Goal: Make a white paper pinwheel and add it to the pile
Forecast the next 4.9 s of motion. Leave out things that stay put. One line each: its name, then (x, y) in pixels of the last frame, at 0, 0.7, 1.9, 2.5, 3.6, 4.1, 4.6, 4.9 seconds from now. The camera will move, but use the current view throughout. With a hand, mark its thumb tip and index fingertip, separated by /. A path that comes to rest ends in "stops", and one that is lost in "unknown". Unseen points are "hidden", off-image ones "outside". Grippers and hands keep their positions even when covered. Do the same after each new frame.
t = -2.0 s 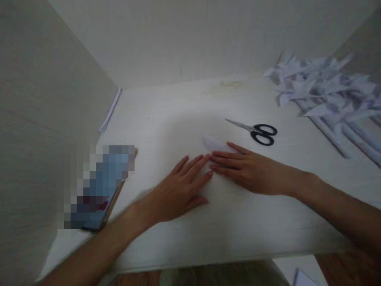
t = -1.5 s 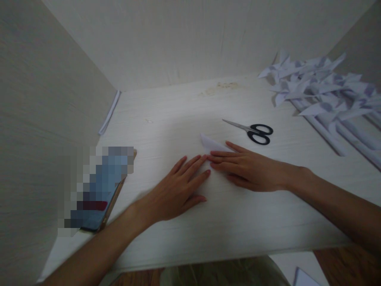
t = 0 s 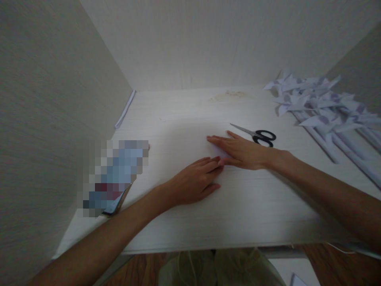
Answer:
white square sheet of paper: (221, 153) (219, 153) (221, 156) (217, 159) (209, 144) (213, 138) (207, 139) (207, 137)
left hand: (219, 187)/(225, 170) (218, 188)/(225, 170) (215, 178)/(222, 163) (217, 206)/(220, 178) (206, 155)/(202, 152) (215, 155)/(210, 136) (208, 150)/(205, 134) (208, 151)/(206, 129)
right hand: (218, 162)/(206, 141) (215, 162)/(201, 141) (241, 196)/(227, 168) (239, 190)/(230, 170) (228, 158)/(221, 142) (224, 149)/(218, 136) (222, 147)/(218, 130) (224, 139)/(216, 130)

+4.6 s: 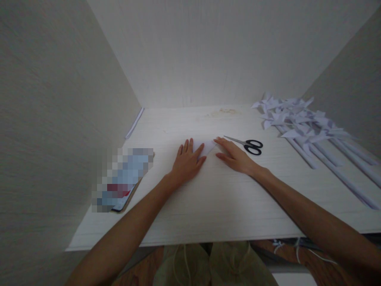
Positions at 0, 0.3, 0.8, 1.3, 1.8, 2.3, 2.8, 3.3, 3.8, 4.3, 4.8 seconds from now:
white square sheet of paper: (204, 148) (204, 147) (204, 141) (201, 133) (201, 126) (194, 124) (199, 126) stops
black-handled scissors: (245, 145) (245, 145) (245, 145) (244, 142) (243, 143) (233, 139) (229, 148) stops
left hand: (205, 157)/(203, 144) (205, 158)/(203, 140) (209, 153)/(206, 144) (205, 142)/(204, 140) (205, 135)/(204, 136) (199, 132)/(199, 133) (203, 133)/(205, 133) stops
right hand: (217, 155)/(214, 141) (218, 147)/(212, 141) (224, 142)/(216, 131) (246, 140)/(244, 139) (249, 146)/(252, 148) (233, 147)/(234, 150) (228, 154)/(236, 156) stops

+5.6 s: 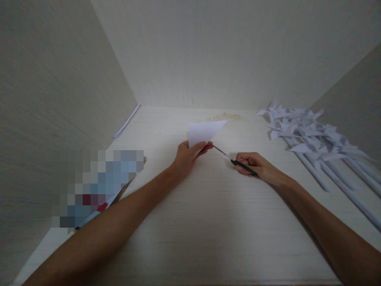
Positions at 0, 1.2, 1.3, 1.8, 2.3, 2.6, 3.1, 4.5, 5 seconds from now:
white square sheet of paper: (202, 133) (203, 133) (203, 133) (204, 133) (204, 133) (198, 130) (210, 138) (222, 152) (223, 154)
black-handled scissors: (234, 162) (234, 161) (234, 162) (236, 162) (236, 162) (236, 159) (253, 143) (255, 140) (255, 140)
left hand: (206, 142)/(208, 142) (207, 143)/(208, 142) (207, 143)/(209, 142) (208, 142)/(209, 142) (207, 143)/(209, 142) (204, 140)/(204, 139) (212, 147)/(215, 152) (224, 163)/(221, 155) (217, 148)/(217, 160)
right hand: (234, 168)/(244, 171) (236, 168)/(247, 172) (236, 168)/(248, 172) (239, 168)/(242, 174) (238, 166)/(246, 175) (241, 168)/(244, 173) (236, 141)/(236, 145) (236, 144)/(239, 146) (237, 146)/(240, 145)

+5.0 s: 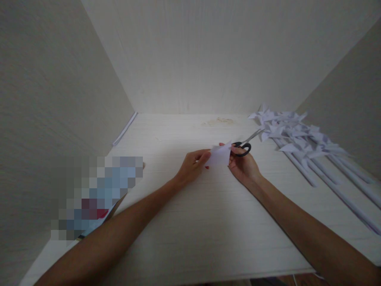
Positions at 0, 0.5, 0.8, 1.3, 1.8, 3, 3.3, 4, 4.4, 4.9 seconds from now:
white square sheet of paper: (218, 156) (211, 151) (211, 151) (210, 151) (210, 152) (211, 153) (210, 152) (213, 143) (204, 140) (193, 133)
black-handled scissors: (246, 142) (245, 141) (246, 142) (245, 142) (245, 141) (246, 142) (246, 142) (250, 142) (241, 142) (229, 164)
left hand: (212, 151)/(213, 163) (206, 147)/(205, 153) (205, 146)/(205, 153) (210, 154)/(206, 151) (211, 154)/(206, 152) (211, 154)/(206, 152) (210, 153)/(205, 151) (201, 142)/(203, 148) (196, 140)/(199, 145) (185, 135)/(190, 141)
right hand: (231, 149)/(234, 147) (229, 151)/(234, 147) (227, 150)/(234, 147) (227, 150)/(233, 149) (226, 151)/(233, 149) (226, 151)/(233, 149) (226, 151)/(232, 150) (230, 148)/(237, 149) (228, 147)/(230, 152) (231, 168)/(233, 182)

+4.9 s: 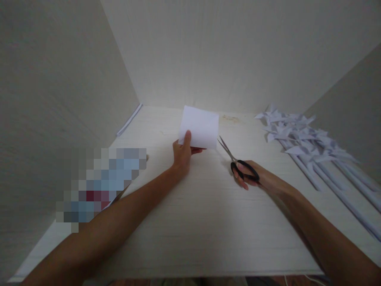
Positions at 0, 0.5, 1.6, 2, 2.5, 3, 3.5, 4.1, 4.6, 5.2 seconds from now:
white square sheet of paper: (199, 128) (201, 128) (202, 128) (202, 128) (202, 128) (202, 128) (202, 128) (202, 129) (205, 130) (207, 131)
left hand: (191, 129)/(195, 137) (192, 129)/(198, 137) (192, 130)/(198, 137) (193, 130)/(199, 138) (193, 130)/(198, 138) (193, 130)/(198, 138) (192, 130)/(198, 138) (198, 133)/(199, 138) (200, 134)/(202, 140) (202, 135)/(204, 142)
right hand: (237, 165)/(237, 180) (234, 169)/(242, 186) (233, 169)/(239, 185) (233, 171)/(241, 185) (234, 171)/(242, 186) (232, 171)/(242, 185) (232, 173)/(240, 184) (231, 174)/(241, 185) (231, 172)/(241, 183) (230, 170)/(241, 182)

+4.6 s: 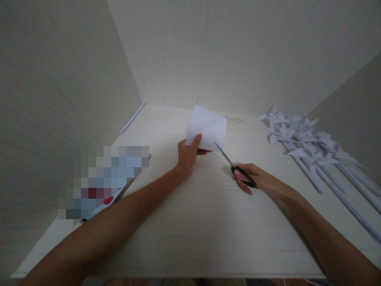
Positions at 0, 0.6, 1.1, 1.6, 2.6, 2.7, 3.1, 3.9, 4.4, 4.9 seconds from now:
white square sheet of paper: (207, 130) (209, 131) (209, 131) (211, 132) (213, 134) (213, 134) (213, 134) (214, 135) (212, 136) (214, 134)
left hand: (202, 134)/(204, 140) (205, 135)/(206, 142) (205, 135)/(206, 142) (206, 136)/(207, 143) (208, 138)/(209, 145) (208, 138)/(209, 144) (208, 138)/(209, 144) (209, 138)/(210, 145) (207, 138)/(205, 140) (212, 143)/(209, 145)
right hand: (233, 172)/(243, 184) (233, 170)/(243, 183) (233, 171)/(242, 184) (232, 173)/(240, 183) (231, 171)/(238, 182) (232, 171)/(239, 183) (232, 171)/(239, 182) (231, 171)/(239, 183) (231, 171)/(237, 180) (231, 167)/(237, 178)

